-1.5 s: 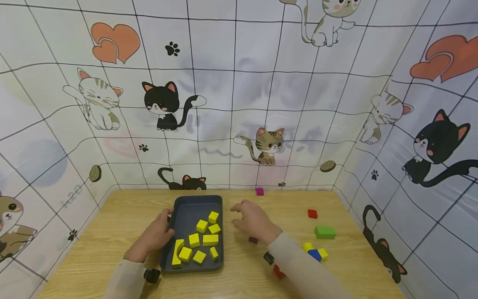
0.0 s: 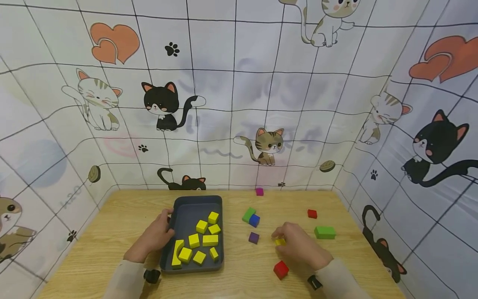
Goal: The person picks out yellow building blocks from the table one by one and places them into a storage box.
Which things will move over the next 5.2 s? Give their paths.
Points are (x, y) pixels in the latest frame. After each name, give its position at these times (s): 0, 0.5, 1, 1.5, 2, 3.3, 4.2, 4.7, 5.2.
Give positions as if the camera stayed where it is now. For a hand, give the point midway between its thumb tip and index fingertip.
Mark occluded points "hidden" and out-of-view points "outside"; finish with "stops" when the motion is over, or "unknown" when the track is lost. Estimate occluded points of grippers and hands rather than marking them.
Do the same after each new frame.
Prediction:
yellow block: (280, 243) (281, 243) (281, 243) (281, 242) (272, 235) (203, 220) (187, 232) stops
right hand: (278, 245) (279, 246) (279, 246) (279, 246) (270, 237) (201, 223) (187, 231) (196, 227) (222, 227)

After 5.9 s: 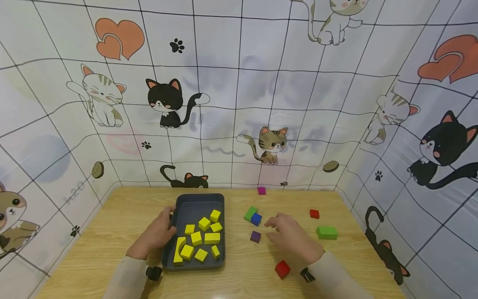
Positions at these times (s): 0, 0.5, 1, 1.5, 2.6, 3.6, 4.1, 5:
yellow block: hidden hidden (308, 247) (307, 245) (292, 235) (248, 211) (227, 205) (217, 202)
right hand: (269, 231) (299, 241) (306, 248) (306, 248) (292, 237) (248, 213) (227, 207) (217, 204)

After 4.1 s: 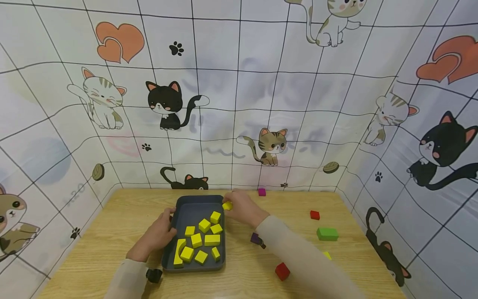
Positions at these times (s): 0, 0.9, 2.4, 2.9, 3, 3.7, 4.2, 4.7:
yellow block: (227, 206) (217, 203) (218, 209) stops
right hand: (227, 208) (217, 205) (250, 220) (274, 230) (278, 233) (304, 248) (313, 256) (321, 263)

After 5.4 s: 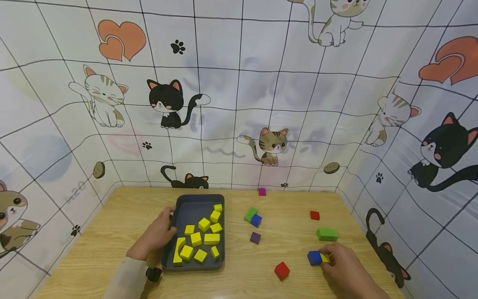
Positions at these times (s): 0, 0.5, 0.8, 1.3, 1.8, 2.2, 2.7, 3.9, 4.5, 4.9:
yellow block: (325, 257) (325, 257) (326, 256) (324, 250) (309, 235) (293, 226) (267, 216) (218, 207) (208, 208) (207, 210)
right hand: (323, 262) (323, 261) (323, 260) (323, 252) (310, 237) (293, 228) (266, 219) (219, 209) (207, 209) (207, 210)

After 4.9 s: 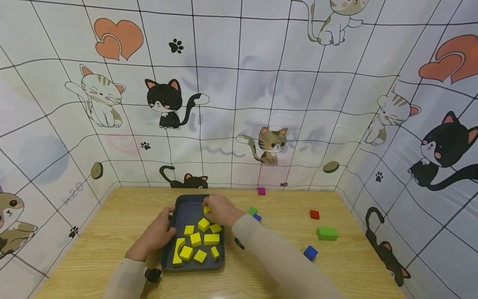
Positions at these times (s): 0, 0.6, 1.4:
right hand: (207, 211) (207, 212) (221, 210)

